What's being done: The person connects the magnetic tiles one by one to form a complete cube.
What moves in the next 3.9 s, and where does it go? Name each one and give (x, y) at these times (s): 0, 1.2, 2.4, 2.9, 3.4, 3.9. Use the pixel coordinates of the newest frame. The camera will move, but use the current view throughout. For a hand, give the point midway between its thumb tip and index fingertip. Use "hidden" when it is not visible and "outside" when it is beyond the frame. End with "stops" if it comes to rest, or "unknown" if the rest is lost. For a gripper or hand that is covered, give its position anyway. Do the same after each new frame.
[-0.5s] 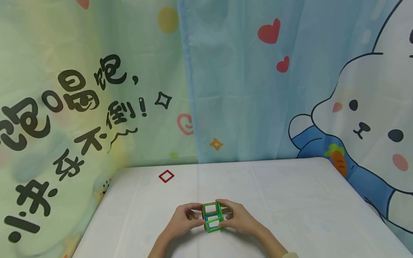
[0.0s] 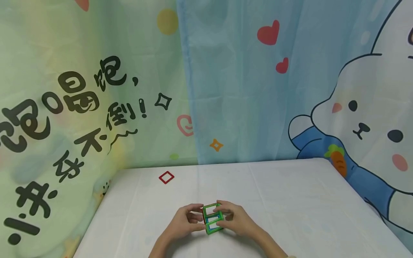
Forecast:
left hand: (219, 209) (222, 207) (221, 206) (220, 211) (221, 210) (210, 207)

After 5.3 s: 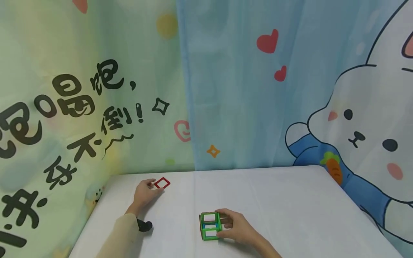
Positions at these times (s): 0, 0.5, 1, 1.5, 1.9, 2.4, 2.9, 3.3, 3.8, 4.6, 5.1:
red square magnetic tile: (162, 183) (162, 185) (163, 188) (169, 194) (180, 206) (192, 214) (202, 217) (207, 218) stops
left hand: (176, 181) (177, 184) (178, 185) (183, 191) (193, 202) (205, 209) (214, 212) (218, 213) stops

